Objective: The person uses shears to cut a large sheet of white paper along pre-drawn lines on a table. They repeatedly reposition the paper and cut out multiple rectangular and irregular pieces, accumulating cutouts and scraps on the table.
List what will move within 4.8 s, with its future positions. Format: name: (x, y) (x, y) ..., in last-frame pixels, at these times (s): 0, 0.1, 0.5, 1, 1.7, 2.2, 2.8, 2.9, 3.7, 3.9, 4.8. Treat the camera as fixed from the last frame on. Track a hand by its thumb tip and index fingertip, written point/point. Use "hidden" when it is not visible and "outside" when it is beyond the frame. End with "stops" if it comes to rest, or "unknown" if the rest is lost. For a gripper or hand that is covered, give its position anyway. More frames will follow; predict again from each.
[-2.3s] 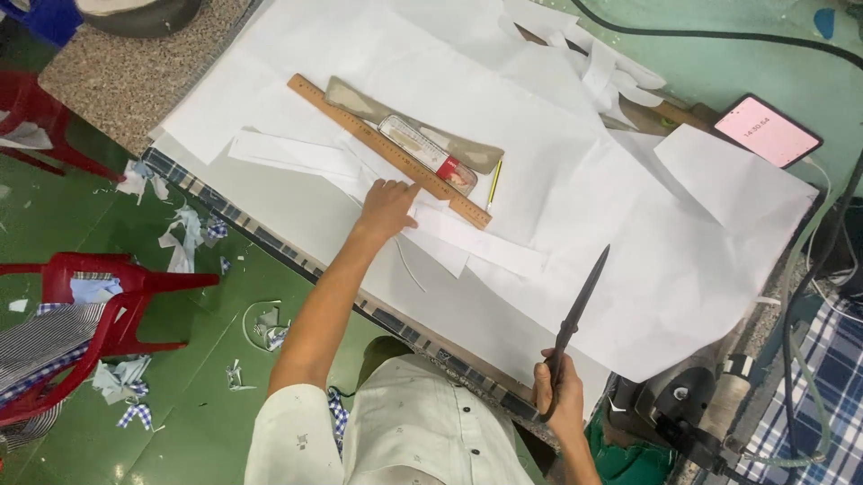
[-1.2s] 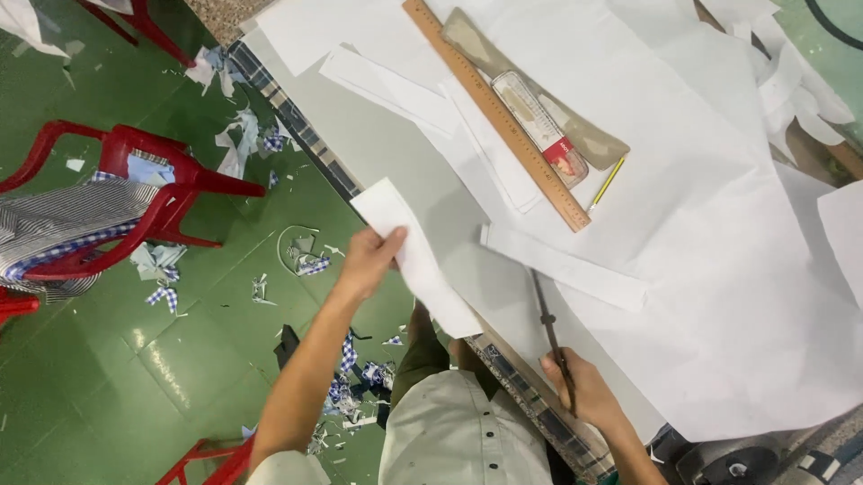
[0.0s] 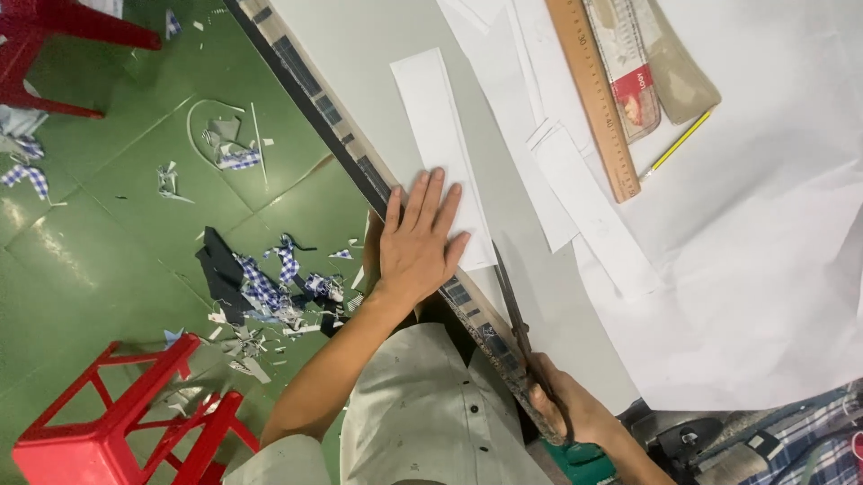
large black tailor's shears: (520, 331) (515, 323) (508, 315) (509, 314) (514, 314) (500, 276) (497, 254) (498, 265) (492, 261) (493, 263) (486, 223)
white paper strip: (442, 159) (442, 158) (443, 158) (443, 159) (445, 160) (451, 165) (449, 170) (452, 183) (455, 197) stops
left hand: (469, 230)/(458, 182) (467, 229)/(458, 182) (465, 228)/(458, 181) (465, 227)/(458, 182) (464, 226)/(457, 180) (464, 225)/(449, 177) (455, 220)/(444, 171) (448, 194)/(435, 145) (445, 159)/(438, 108) stops
right hand: (529, 389)/(513, 369) (519, 380)/(507, 363) (506, 368)/(501, 354) (507, 360)/(503, 357) (515, 362)/(509, 357) (497, 326)/(494, 321) (489, 299)/(488, 303) (493, 319)/(490, 319) (484, 307)/(481, 305) (482, 309)/(489, 320) (470, 268)/(481, 279)

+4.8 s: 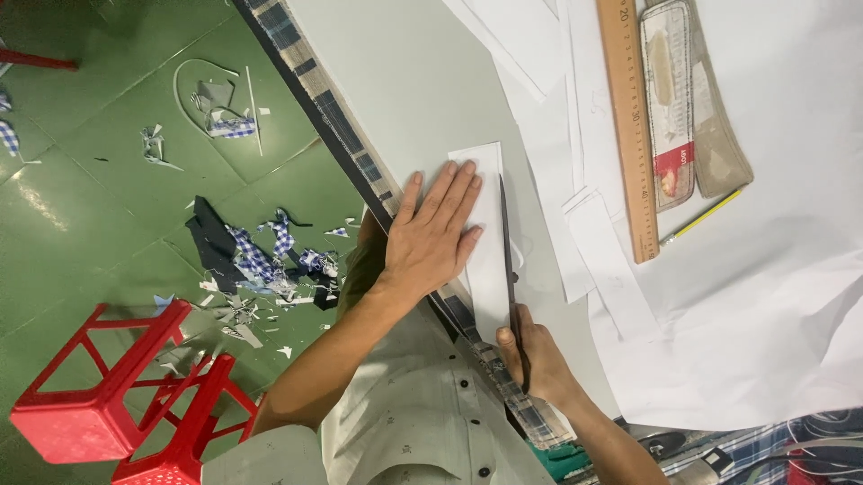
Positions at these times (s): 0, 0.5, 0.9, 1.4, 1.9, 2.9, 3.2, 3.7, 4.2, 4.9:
large black tailor's shears: (511, 279) (511, 268) (510, 256) (571, 317) (652, 410) (607, 430) (624, 404) (592, 367) (555, 369) (516, 370)
white paper strip: (485, 242) (486, 246) (481, 238) (475, 228) (648, 282) stops
white paper strip with curved pencil line: (593, 108) (593, 108) (593, 108) (593, 108) (557, 108) (540, 193) (411, 188) (421, 306) (464, 179) (429, 129)
right hand: (496, 332)/(500, 328) (499, 314)/(502, 312) (499, 301)/(502, 309) (548, 365)/(541, 346) (611, 442)/(597, 411) (566, 438)/(550, 416) (582, 426)/(571, 405) (560, 407)/(553, 388) (535, 415)/(534, 398) (509, 425)/(511, 420)

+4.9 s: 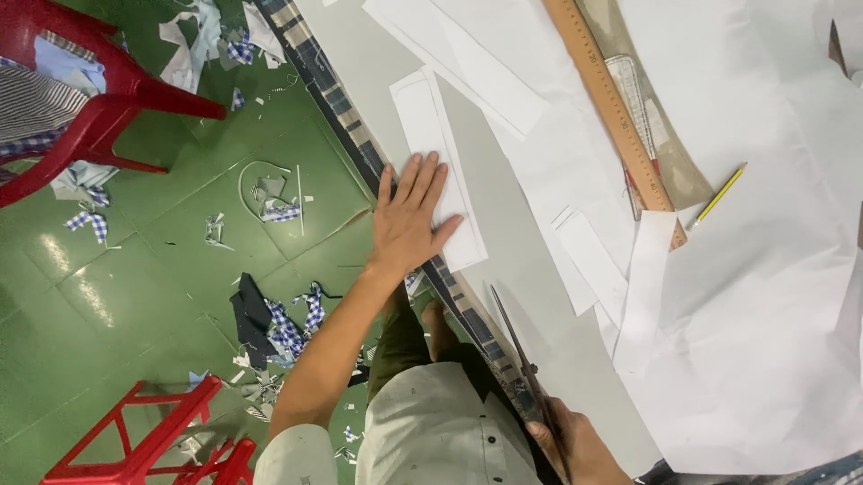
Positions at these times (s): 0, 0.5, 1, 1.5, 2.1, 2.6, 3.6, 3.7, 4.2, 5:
large black tailor's shears: (530, 370) (515, 351) (497, 321) (494, 316) (495, 315) (492, 313) (495, 313) (493, 313) (487, 290) (493, 308)
white paper strip with curved pencil line: (440, 168) (440, 168) (438, 167) (438, 165) (438, 165) (438, 165) (437, 165) (436, 164) (435, 169) (448, 199)
left hand: (460, 215)/(444, 164) (457, 219)/(439, 172) (452, 219)/(439, 179) (450, 219)/(438, 178) (449, 218)/(437, 180) (450, 219)/(437, 180) (449, 217)/(437, 179) (449, 217)/(437, 179) (443, 214)/(427, 174) (447, 199)/(436, 153)
right hand: (527, 419)/(532, 427) (523, 400)/(513, 388) (498, 370)/(493, 370) (490, 363)/(488, 354) (490, 360)/(488, 354) (488, 359)/(485, 352) (490, 353)/(491, 355) (488, 353)/(489, 358) (484, 332)/(481, 335) (485, 348)/(487, 354)

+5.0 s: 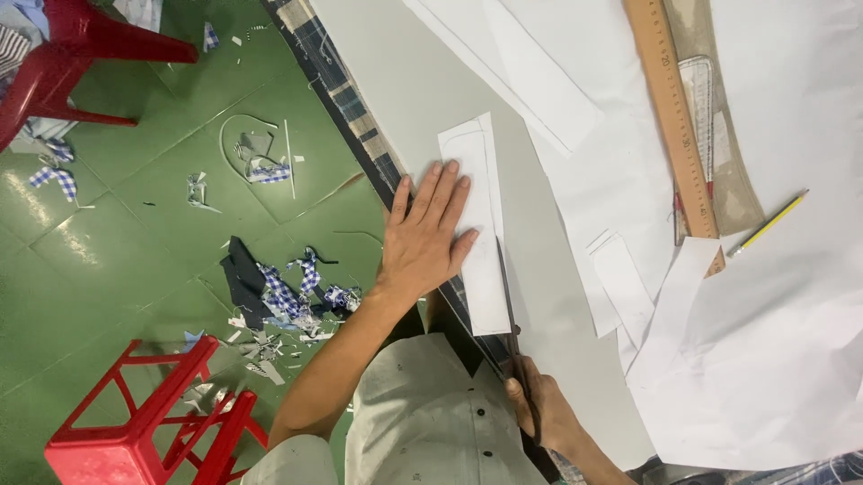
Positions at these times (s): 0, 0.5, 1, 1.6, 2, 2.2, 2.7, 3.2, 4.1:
large black tailor's shears: (514, 331) (509, 303) (508, 296) (507, 280) (504, 262) (503, 262) (503, 249) (501, 235) (601, 337)
white paper strip with curved pencil line: (477, 225) (480, 229) (479, 230) (482, 231) (483, 233) (484, 234) (486, 237) (480, 240) (492, 259)
left hand: (478, 229)/(468, 175) (472, 224)/(466, 174) (472, 223)/(466, 174) (472, 222)/(463, 171) (471, 222)/(463, 171) (472, 221)/(463, 170) (470, 221)/(463, 169) (472, 223)/(463, 172) (535, 280)/(531, 259)
right hand: (507, 379)/(504, 375) (504, 359)/(495, 330) (498, 345)/(495, 341) (498, 331)/(494, 324) (489, 314)/(497, 320) (487, 312)/(496, 322) (491, 299)/(493, 300) (486, 276)/(493, 297) (575, 388)/(557, 372)

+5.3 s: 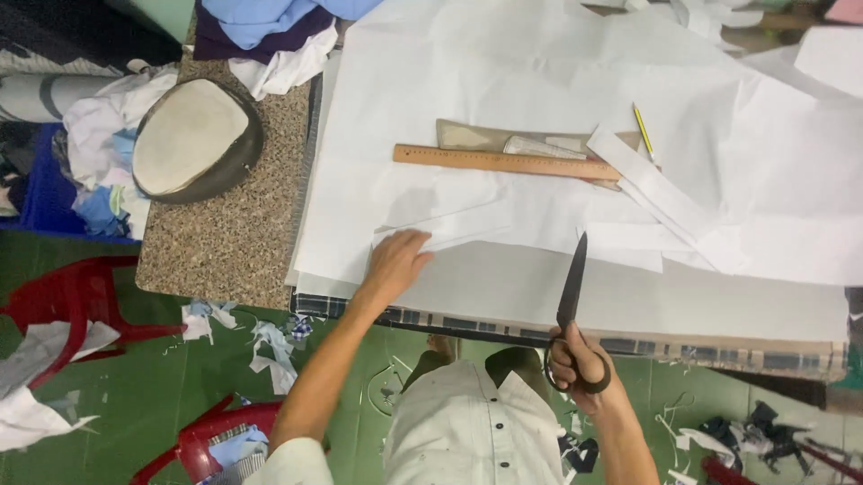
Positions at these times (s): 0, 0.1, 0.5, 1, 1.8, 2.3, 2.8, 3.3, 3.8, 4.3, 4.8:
large black tailor's shears: (566, 317) (561, 311) (557, 340) (573, 299) (580, 347) (547, 335) (541, 333) (541, 332) (515, 314) (531, 325) (530, 324)
white paper strip: (445, 224) (442, 228) (440, 254) (430, 254) (434, 273) (430, 274) (428, 275) (427, 274) (429, 275) (444, 286) (442, 286)
left hand: (430, 255)/(429, 235) (439, 250)/(430, 224) (435, 273)/(417, 264) (428, 290)/(403, 282) (469, 300)/(443, 282) (465, 300)/(441, 282) (464, 301)/(441, 283) (464, 301)/(440, 282) (462, 302)/(437, 285) (446, 282)/(420, 261) (444, 281)/(420, 260)
right hand: (571, 324)/(552, 334) (537, 349)/(532, 357) (535, 371)/(535, 384) (570, 340)/(576, 346) (604, 383)/(599, 374) (563, 373)/(558, 355) (555, 365)/(552, 351) (555, 363)/(572, 368) (533, 345)/(538, 347) (546, 357)/(553, 358) (544, 355)/(560, 361)

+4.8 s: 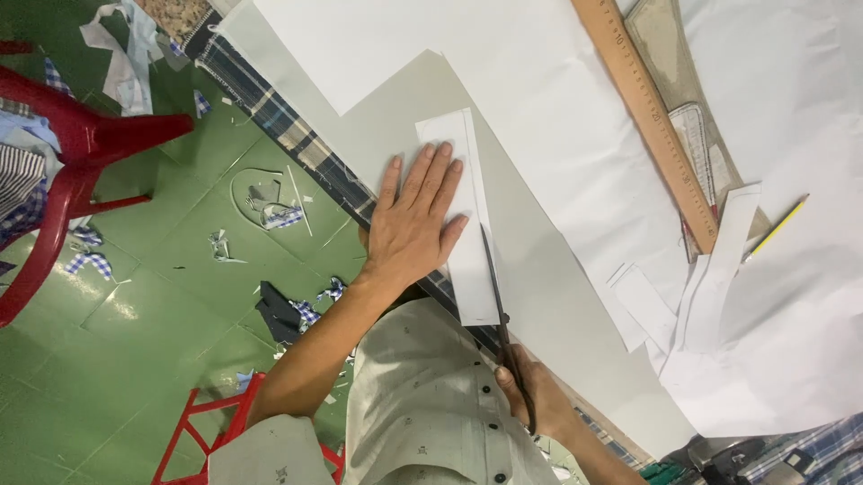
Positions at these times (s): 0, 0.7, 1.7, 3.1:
large black tailor's shears: (503, 321) (494, 281) (489, 247) (699, 407)
left hand: (468, 213)/(460, 157) (466, 210)/(453, 154) (463, 205)/(451, 150) (449, 245)/(482, 235)
right hand: (497, 371)/(499, 376) (486, 330)/(495, 339) (479, 298)/(489, 312) (654, 431)/(634, 407)

